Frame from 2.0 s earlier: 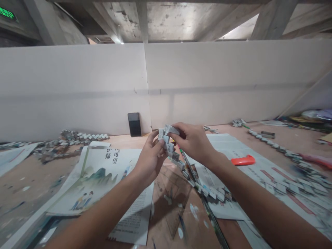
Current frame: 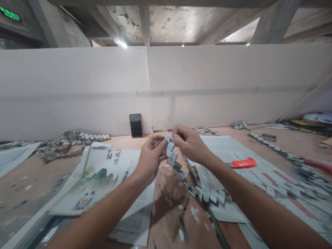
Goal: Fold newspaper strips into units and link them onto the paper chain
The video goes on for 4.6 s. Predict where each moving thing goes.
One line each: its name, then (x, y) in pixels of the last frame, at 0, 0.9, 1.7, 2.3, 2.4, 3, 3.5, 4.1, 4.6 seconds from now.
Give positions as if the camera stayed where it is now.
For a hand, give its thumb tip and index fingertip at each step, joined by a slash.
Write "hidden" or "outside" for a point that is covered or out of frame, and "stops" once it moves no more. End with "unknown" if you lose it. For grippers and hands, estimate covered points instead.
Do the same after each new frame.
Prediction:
long zigzag newspaper chain: (198, 192) (199, 192) (198, 191) (199, 190) (199, 187) (197, 183) (199, 179) (197, 182) (198, 184)
left hand: (169, 140)/(164, 140) (170, 141)/(165, 138) (169, 140)/(165, 137) (167, 140)/(165, 131) (165, 138)/(162, 129) (167, 140)/(162, 128) (166, 140)/(159, 123) (169, 144)/(165, 126) (170, 145)/(167, 127)
right hand: (174, 136)/(177, 141) (175, 135)/(180, 141) (172, 136)/(175, 143) (171, 137)/(171, 139) (171, 135)/(169, 135) (169, 136)/(175, 144) (172, 137)/(166, 138) (168, 137)/(166, 135) (166, 137)/(164, 137)

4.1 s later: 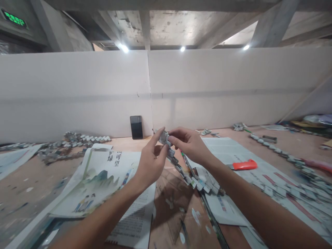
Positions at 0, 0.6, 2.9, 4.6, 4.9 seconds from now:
long zigzag newspaper chain: (197, 184) (198, 186) (187, 190) (204, 205) (204, 205)
looped grey newspaper chain: (62, 149) (62, 149) (87, 138) (94, 113) (116, 141)
shorter zigzag newspaper chain: hidden hidden hidden (236, 135) (206, 146)
small folded newspaper unit: (165, 138) (166, 139) (151, 157) hidden hidden
left hand: (170, 146)/(165, 128) (170, 146)/(168, 129) (114, 131)/(107, 123) (99, 59)/(88, 33) (126, 109)/(125, 104)
right hand: (169, 139)/(166, 137) (167, 139)/(165, 139) (157, 160)/(159, 165) (223, 112)/(220, 111) (204, 139)/(200, 137)

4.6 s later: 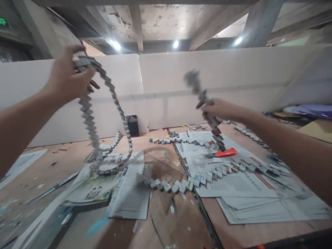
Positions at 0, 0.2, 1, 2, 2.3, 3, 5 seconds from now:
long zigzag newspaper chain: (200, 180) (200, 180) (200, 180) (200, 180) (200, 180) (200, 180) (217, 180)
looped grey newspaper chain: (96, 118) (115, 139) (108, 153) (62, 136) (68, 148) (61, 158) (61, 158)
shorter zigzag newspaper chain: (213, 128) (193, 139) (179, 165) (182, 152) (182, 153) (189, 168) (241, 141)
left hand: (96, 73)/(85, 51) (122, 111)/(120, 107) (150, 165)/(153, 149) (76, 133)/(71, 128) (98, 145)/(99, 144) (142, 160)/(145, 158) (150, 186)/(154, 179)
right hand: (203, 110)/(201, 109) (191, 133)/(188, 132) (183, 173)/(175, 158) (188, 158)/(187, 154) (186, 159)/(185, 154) (197, 147)/(199, 142) unknown

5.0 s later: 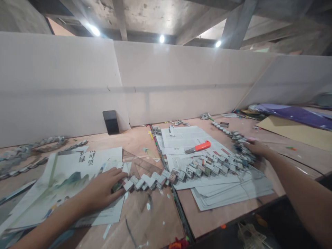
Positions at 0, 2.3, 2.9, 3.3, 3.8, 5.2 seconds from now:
long zigzag newspaper chain: (192, 173) (156, 142) (161, 142) (163, 141) (156, 140) (157, 139)
small folded newspaper unit: hidden hidden (122, 156) (122, 140) (118, 148) (121, 156)
left hand: (125, 187)/(130, 178) (117, 176)/(123, 158) (126, 162)/(123, 144) (127, 159)/(126, 155) (114, 156)/(116, 159) (119, 161)/(120, 160)

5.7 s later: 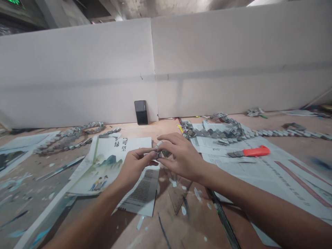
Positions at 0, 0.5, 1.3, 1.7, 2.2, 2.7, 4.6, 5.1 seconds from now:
long zigzag newspaper chain: (202, 133) (176, 150) (171, 148) (199, 134) (199, 134) (200, 133) (161, 163) (185, 150)
small folded newspaper unit: (160, 152) (169, 128) (172, 133) (161, 149) (151, 151) (151, 152) hidden hidden
left hand: (157, 152)/(159, 150) (150, 148)/(148, 143) (139, 144)/(140, 143) (150, 147)/(148, 142) (152, 153)/(151, 149) (153, 155)/(151, 148) (82, 136)/(89, 129) unknown
right hand: (158, 159)/(157, 152) (175, 129)/(177, 128) (175, 131)/(175, 130) (164, 145)/(161, 149) (164, 158)/(163, 163) (163, 156)/(160, 155) (206, 128)/(212, 126) unknown

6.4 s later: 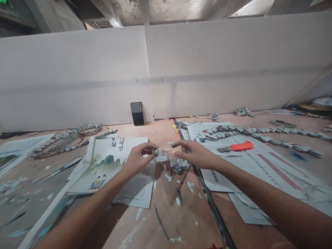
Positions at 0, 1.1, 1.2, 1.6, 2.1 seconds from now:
long zigzag newspaper chain: (179, 165) (176, 182) (177, 183) (177, 183) (174, 181)
left hand: (156, 155)/(158, 150) (166, 163)/(164, 157) (166, 163)/(164, 158) (162, 161)/(160, 157) (160, 160)/(163, 153)
right hand: (177, 152)/(173, 147) (169, 163)/(175, 168) (170, 164)/(178, 169) (169, 160)/(177, 167) (163, 162)/(164, 167)

